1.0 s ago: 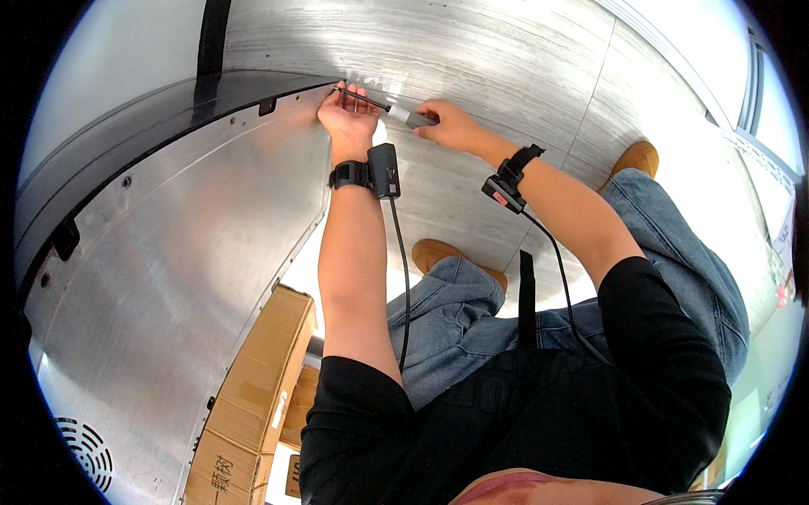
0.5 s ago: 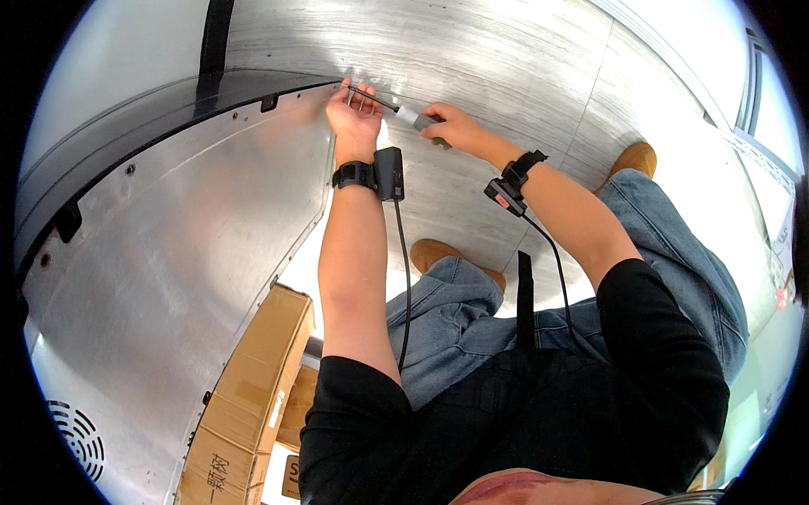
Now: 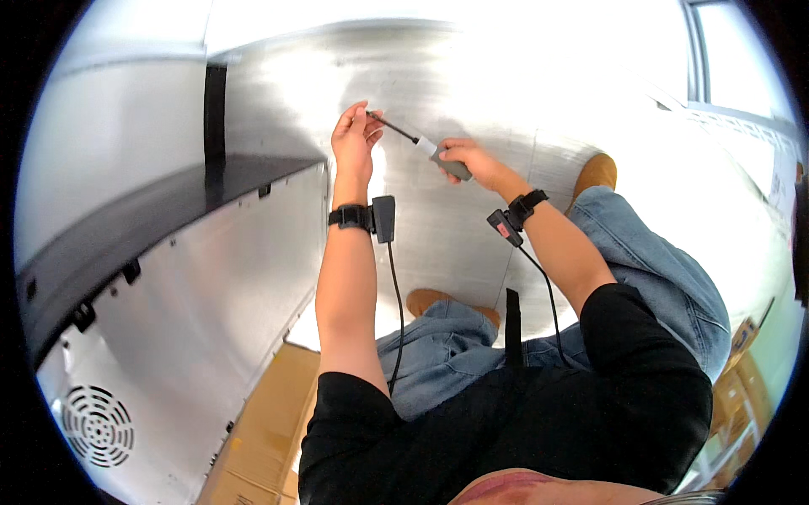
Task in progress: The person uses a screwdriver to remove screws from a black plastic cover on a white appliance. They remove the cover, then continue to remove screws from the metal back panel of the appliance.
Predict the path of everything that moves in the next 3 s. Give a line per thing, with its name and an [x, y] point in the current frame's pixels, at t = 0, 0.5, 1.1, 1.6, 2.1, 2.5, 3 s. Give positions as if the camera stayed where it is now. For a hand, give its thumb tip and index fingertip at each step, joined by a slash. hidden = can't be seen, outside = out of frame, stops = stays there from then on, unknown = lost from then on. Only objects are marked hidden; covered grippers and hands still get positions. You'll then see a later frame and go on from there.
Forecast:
grey-handled screwdriver: [427, 146] [506, 130] [523, 134] [513, 127] [365, 187] [376, 303] [308, 427]
small metal screw: [367, 112] [430, 55] [451, 20] [471, 26] stops
left hand: [360, 108]/[366, 103] [472, 36]/[474, 39] [498, 16]/[495, 13] [482, 22]/[478, 13] [279, 168]/[286, 155] [321, 322]/[323, 312] [259, 437]/[256, 424]
right hand: [442, 153]/[437, 160] [519, 142]/[500, 145] [530, 147]/[516, 148] [522, 141]/[509, 144] [382, 188]/[375, 197] [389, 302]/[388, 296] [341, 431]/[309, 417]

